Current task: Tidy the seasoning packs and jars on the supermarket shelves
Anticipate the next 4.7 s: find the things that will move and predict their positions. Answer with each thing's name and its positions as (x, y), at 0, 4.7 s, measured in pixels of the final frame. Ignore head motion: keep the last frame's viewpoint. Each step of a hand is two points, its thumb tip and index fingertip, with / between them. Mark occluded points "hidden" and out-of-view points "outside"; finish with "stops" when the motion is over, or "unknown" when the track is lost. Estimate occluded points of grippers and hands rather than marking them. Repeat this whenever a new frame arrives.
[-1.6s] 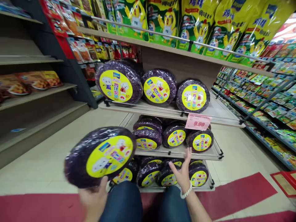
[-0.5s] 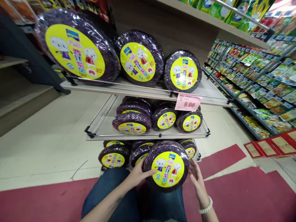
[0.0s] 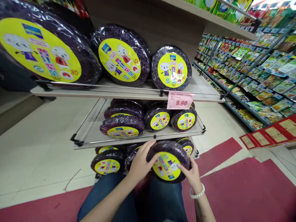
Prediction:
round purple seaweed pack with yellow label: (168, 162) (206, 64)
right hand: (177, 165)/(182, 155) (196, 75)/(211, 69)

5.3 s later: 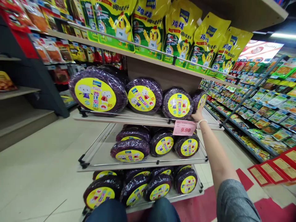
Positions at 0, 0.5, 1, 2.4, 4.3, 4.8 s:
round purple seaweed pack with yellow label: (187, 182) (187, 182) (187, 182) (186, 180) (184, 177) (186, 176)
right hand: (189, 115)/(203, 103) (190, 158)/(202, 152) (161, 191)/(158, 174) (192, 179)/(190, 168) (188, 180)/(189, 165) (169, 193)/(168, 180)

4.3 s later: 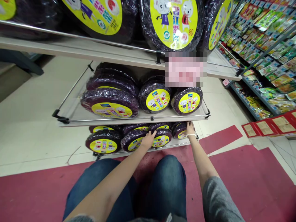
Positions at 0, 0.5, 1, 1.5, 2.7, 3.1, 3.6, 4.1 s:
round purple seaweed pack with yellow label: (104, 142) (104, 142) (104, 142) (104, 142) (104, 142) (103, 144) (93, 141) (102, 141)
right hand: (186, 133)/(188, 122) (167, 142)/(166, 133) (162, 136)/(159, 130) (164, 134)/(165, 127) (161, 133)/(163, 127) stops

